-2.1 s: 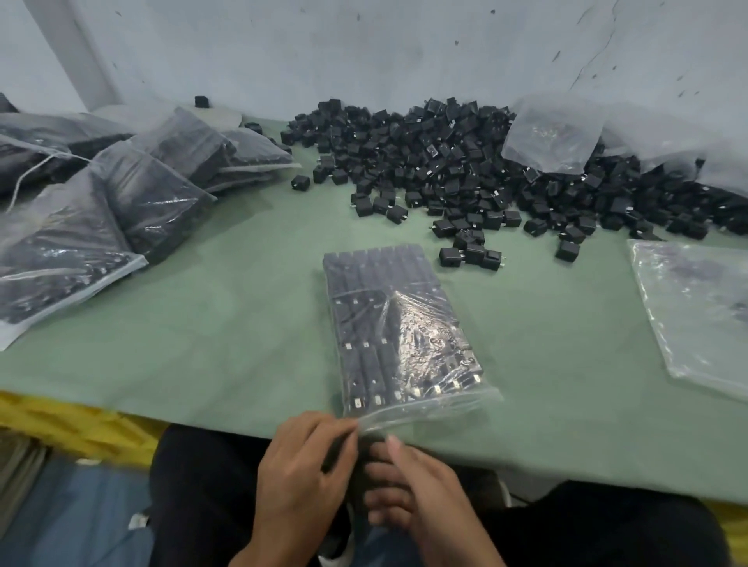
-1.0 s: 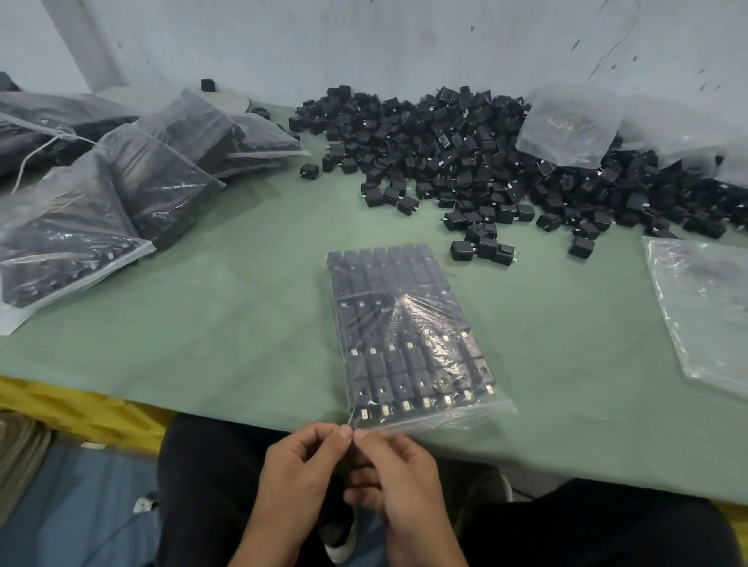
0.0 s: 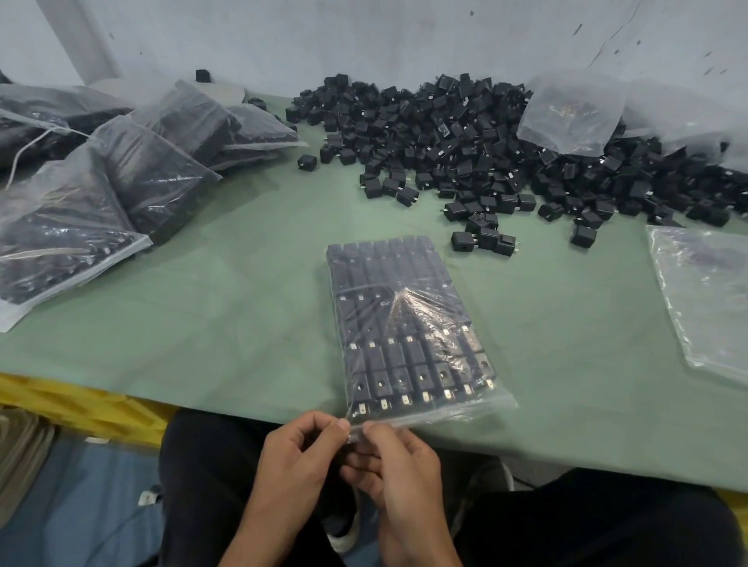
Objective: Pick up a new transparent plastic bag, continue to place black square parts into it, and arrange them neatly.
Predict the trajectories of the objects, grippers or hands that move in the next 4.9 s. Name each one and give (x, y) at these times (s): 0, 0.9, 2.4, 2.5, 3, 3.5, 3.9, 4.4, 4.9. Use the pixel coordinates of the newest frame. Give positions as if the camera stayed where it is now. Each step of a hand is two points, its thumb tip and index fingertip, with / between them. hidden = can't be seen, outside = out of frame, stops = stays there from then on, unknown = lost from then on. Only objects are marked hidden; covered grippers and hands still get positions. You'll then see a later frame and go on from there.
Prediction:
left hand: (345, 422)/(346, 446) (354, 422)/(348, 445) (352, 418)/(352, 441) (352, 420)/(357, 441) (370, 422)/(376, 437) (384, 421)/(391, 439) (378, 418)/(379, 439) (395, 419)/(402, 440) (398, 422)/(406, 438)
right hand: (356, 428)/(349, 434) (367, 429)/(362, 435) (385, 425)/(384, 435) (384, 426)/(383, 434) (385, 424)/(382, 434) (398, 421)/(395, 432) (411, 418)/(408, 431) (406, 417)/(402, 431) (399, 428)/(395, 440)

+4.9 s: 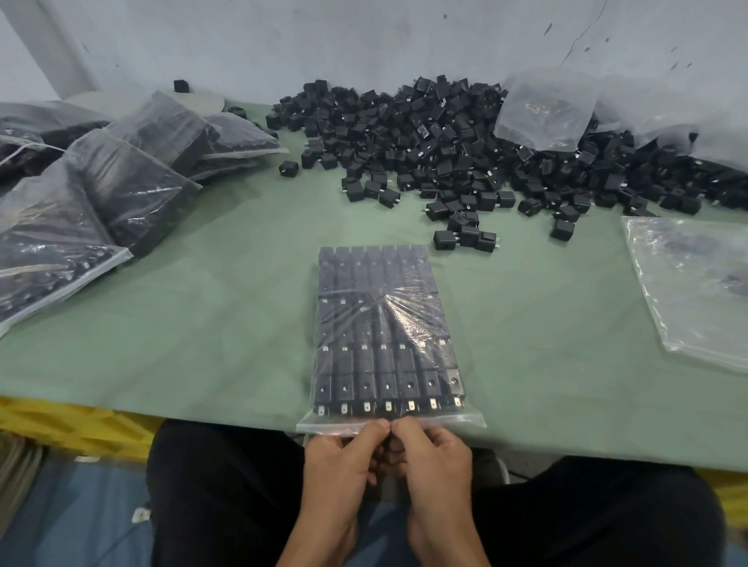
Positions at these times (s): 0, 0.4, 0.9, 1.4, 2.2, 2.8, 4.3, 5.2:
left hand: (386, 422)/(394, 437) (378, 426)/(377, 438) (377, 425)/(376, 438) (397, 423)/(396, 450) (400, 424)/(401, 449) (410, 424)/(416, 444) (433, 426)/(441, 452) (350, 420)/(348, 429)
right hand: (387, 427)/(384, 439) (402, 424)/(402, 432) (409, 423)/(409, 433) (415, 426)/(411, 438) (424, 425)/(421, 437) (429, 426)/(425, 438) (448, 426)/(446, 445) (450, 423)/(452, 438)

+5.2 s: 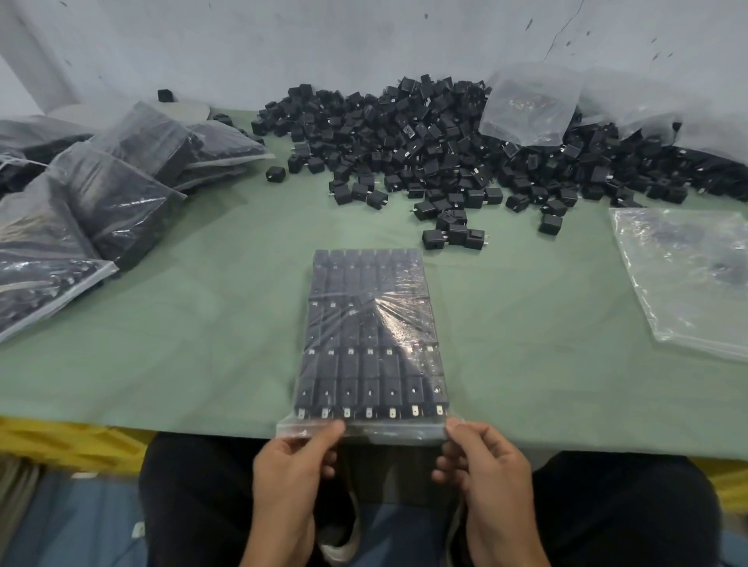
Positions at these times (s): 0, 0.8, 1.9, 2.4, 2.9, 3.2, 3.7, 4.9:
left hand: (342, 424)/(341, 434) (285, 430)/(297, 436) (326, 433)/(334, 447) (319, 428)/(326, 445) (347, 427)/(353, 446) (359, 429)/(365, 444) (372, 428)/(379, 448) (364, 427)/(380, 439)
right hand: (442, 423)/(444, 438) (436, 423)/(434, 438) (338, 433)/(330, 444) (353, 427)/(348, 439) (368, 425)/(366, 440) (368, 428)/(368, 444) (383, 426)/(377, 441) (428, 397)/(402, 425)

